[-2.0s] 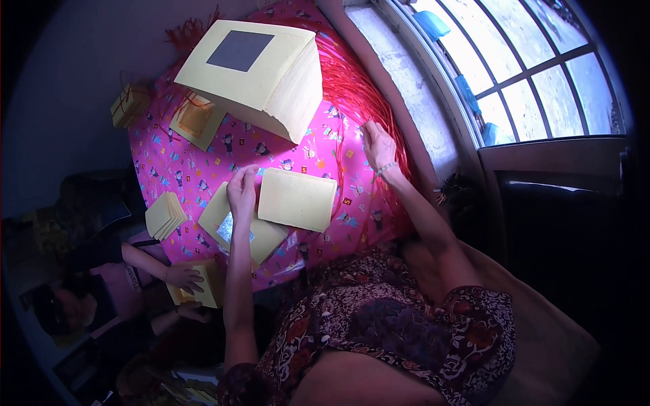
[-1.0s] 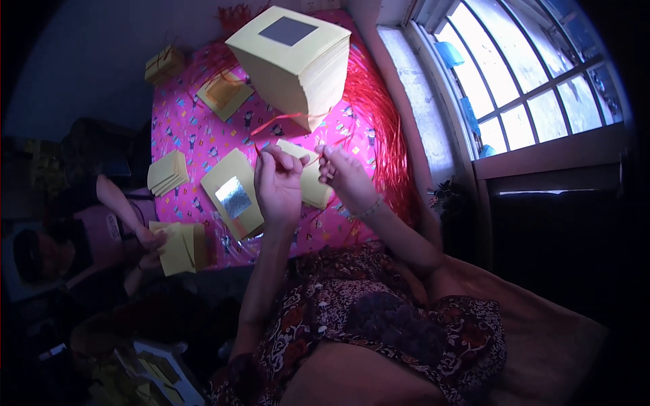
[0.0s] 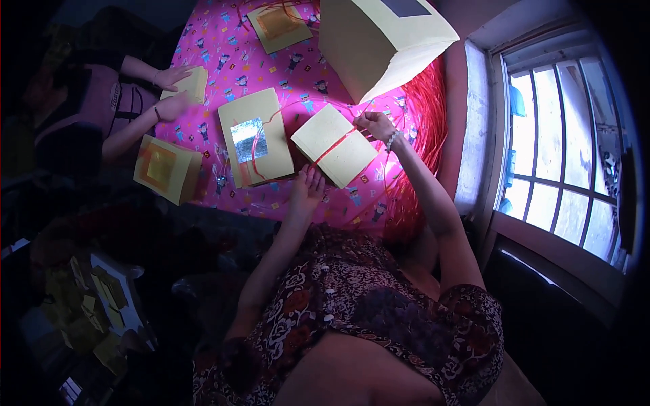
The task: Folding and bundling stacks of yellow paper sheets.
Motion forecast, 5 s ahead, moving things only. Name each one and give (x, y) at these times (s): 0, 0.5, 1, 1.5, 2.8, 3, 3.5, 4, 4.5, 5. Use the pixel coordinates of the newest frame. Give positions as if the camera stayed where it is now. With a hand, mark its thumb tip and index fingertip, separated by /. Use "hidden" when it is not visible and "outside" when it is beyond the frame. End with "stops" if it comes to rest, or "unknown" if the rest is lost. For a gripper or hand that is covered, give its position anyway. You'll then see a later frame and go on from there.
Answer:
stack of folded yellow paper: (334, 145) (337, 152) (340, 150) (345, 147) (360, 154) stops
red ribbon strand: (334, 146) (340, 153) (344, 152) (354, 155) (340, 135) (336, 120) (330, 141) (346, 143) (355, 140) (368, 142)
left hand: (298, 169)/(305, 165) (307, 165)/(315, 168) (309, 157)/(317, 164) (303, 154)/(316, 147) (346, 136)/(349, 127) (345, 147)/(345, 139) (347, 139)/(344, 137) (336, 131)/(343, 131) (343, 134)/(347, 134) (345, 136)/(347, 136)
right hand: (355, 118)/(357, 125) (342, 131)/(343, 136) (350, 131)/(350, 136) (352, 128)/(346, 124) (353, 145)/(355, 140) (345, 144)/(346, 139) (348, 130)/(352, 125) (359, 168)/(354, 171) (393, 138)/(386, 129) (508, 154)/(506, 132)

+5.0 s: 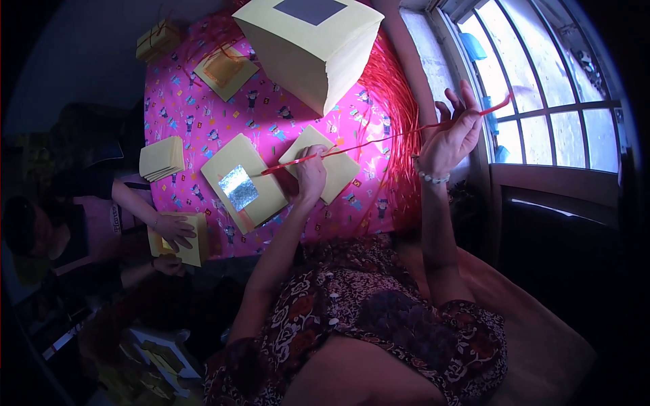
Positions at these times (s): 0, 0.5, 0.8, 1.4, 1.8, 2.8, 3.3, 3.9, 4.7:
red ribbon strand: (335, 152) (326, 151) (325, 151) (321, 162) (316, 166) (311, 180) (325, 157) (324, 156) (315, 153)
left hand: (320, 151)/(322, 150) (320, 151)/(323, 149) (317, 150)/(321, 147) (307, 147)/(309, 140) (278, 138)/(280, 133) (293, 139)/(299, 140) (277, 138)/(286, 132) (293, 156)/(298, 151) (305, 152)/(306, 156)
right hand: (473, 109)/(463, 87) (346, 144)/(352, 143) (338, 136)/(339, 146) (350, 188)/(346, 196) (354, 192)/(348, 200) (358, 175)/(354, 184) (369, 158)/(364, 156) (339, 151)/(339, 147) (308, 146)/(317, 137)

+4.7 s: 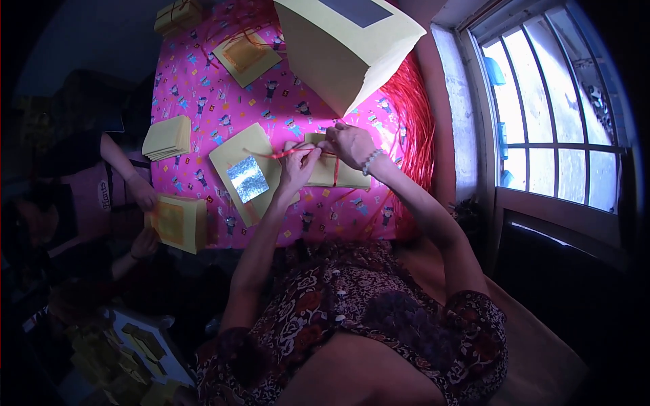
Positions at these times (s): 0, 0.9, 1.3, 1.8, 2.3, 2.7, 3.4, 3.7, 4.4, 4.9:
left hand: (318, 150)/(317, 154) (316, 151)/(315, 144) (308, 154)/(306, 150) (310, 146)/(313, 143) (318, 143)/(313, 140) (318, 154)/(321, 153) (323, 157)/(324, 154) (321, 149)/(325, 142) (314, 155)/(312, 150) (303, 157)/(296, 146)
right hand: (322, 145)/(331, 137) (325, 147)/(320, 145) (341, 152)/(338, 145) (344, 157)/(345, 150) (333, 157)/(333, 149) (316, 148)/(323, 139) (331, 150)/(333, 146) (333, 145)/(332, 141) (334, 148)/(337, 137) (349, 137)/(351, 131)

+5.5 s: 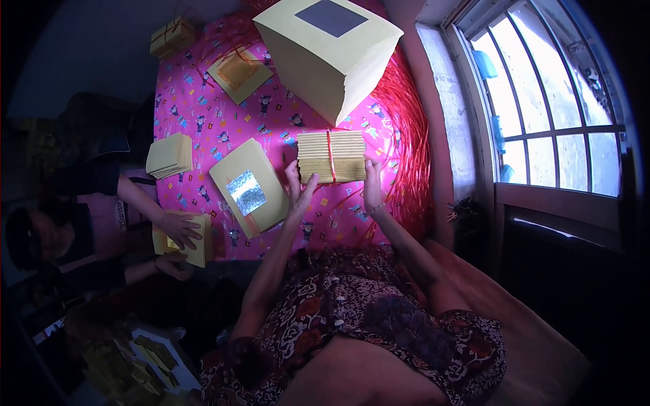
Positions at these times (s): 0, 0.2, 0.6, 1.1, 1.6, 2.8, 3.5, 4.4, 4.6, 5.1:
stack of folded yellow paper: (331, 156) (331, 156) (328, 155) (328, 155) (328, 153) (331, 158) (266, 147) (219, 64) (213, 52) (202, 50)
red ribbon strand: (330, 155) (331, 156) (328, 157) (330, 154) (329, 153) (332, 158) (275, 125) (221, 68) (212, 46) (199, 44)
left hand: (315, 174)/(299, 158) (316, 170)/(296, 157) (309, 163)/(297, 150) (305, 136)/(286, 130) (310, 135)/(297, 129) (306, 140)/(300, 138) (245, 157)/(266, 143) (208, 83)/(220, 76) (213, 73)/(225, 66) (216, 79)/(218, 79)
right hand: (369, 161)/(364, 155) (368, 158)/(369, 150) (362, 150)/(362, 141) (356, 132)/(365, 123) (354, 130)/(351, 128) (370, 139)/(354, 143) (272, 146)/(279, 102) (312, 165)/(316, 141) stops

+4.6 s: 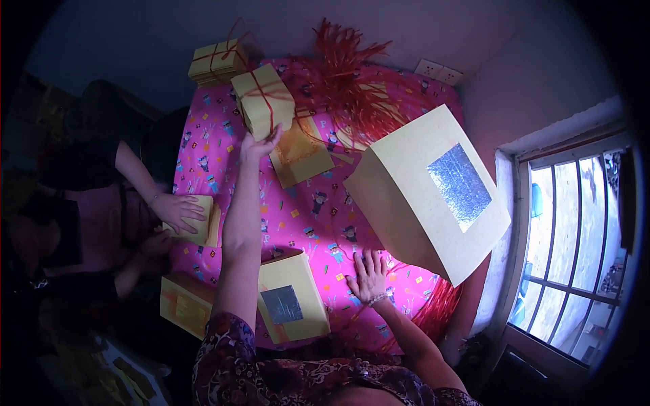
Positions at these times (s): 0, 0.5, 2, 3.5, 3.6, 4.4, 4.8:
stack of folded yellow paper: (263, 100) (256, 117) stops
red ribbon strand: (262, 92) (258, 109) stops
left hand: (257, 127)/(272, 122) (262, 147)/(264, 143) (290, 331)/(288, 319) (290, 333)/(284, 315) (290, 333)/(284, 315) (281, 327)/(279, 315) (269, 304)/(266, 297)
right hand: (349, 278)/(359, 253) (348, 275)/(358, 251) (321, 319)/(325, 310) (318, 313)/(324, 308) (319, 313)/(324, 308) (318, 312)/(325, 307) (319, 319)/(317, 298)

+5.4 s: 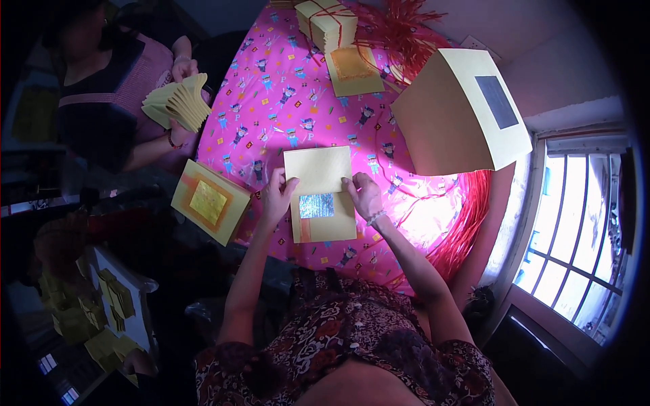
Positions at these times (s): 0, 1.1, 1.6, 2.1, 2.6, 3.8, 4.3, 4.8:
yellow paper sheets with silver foil: (318, 171) (318, 170) (319, 170) (317, 168) (315, 164) (385, 205) (390, 209) (390, 209)
left hand: (297, 180)/(287, 174) (316, 184)/(296, 178) (315, 192)/(297, 179) (303, 187)/(291, 176) (284, 176)/(282, 176) (373, 228)/(371, 227) (298, 231)/(304, 218) (307, 240)/(305, 221)
right hand: (346, 181)/(354, 186) (342, 178)/(352, 174) (329, 194)/(334, 189) (325, 193)/(329, 181) (327, 189)/(328, 181) (392, 215)/(393, 201) (346, 239)/(344, 220) (344, 228)/(348, 221)

